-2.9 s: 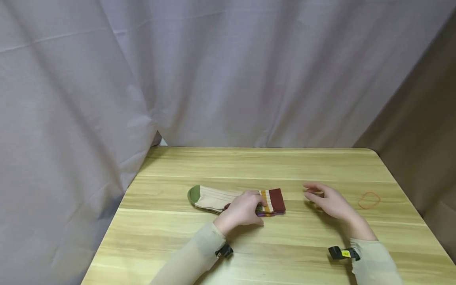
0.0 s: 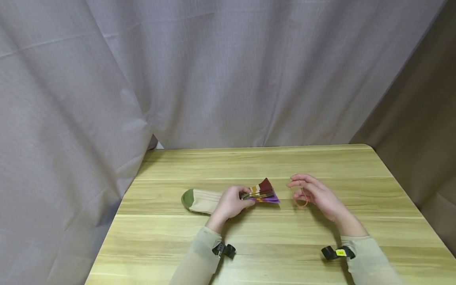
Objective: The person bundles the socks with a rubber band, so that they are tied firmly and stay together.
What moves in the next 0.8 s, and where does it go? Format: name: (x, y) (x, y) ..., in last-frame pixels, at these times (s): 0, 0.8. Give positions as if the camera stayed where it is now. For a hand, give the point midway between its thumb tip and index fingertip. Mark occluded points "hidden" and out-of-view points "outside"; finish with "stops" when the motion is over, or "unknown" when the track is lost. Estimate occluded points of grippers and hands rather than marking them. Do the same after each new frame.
right hand: (302, 180) (291, 192)

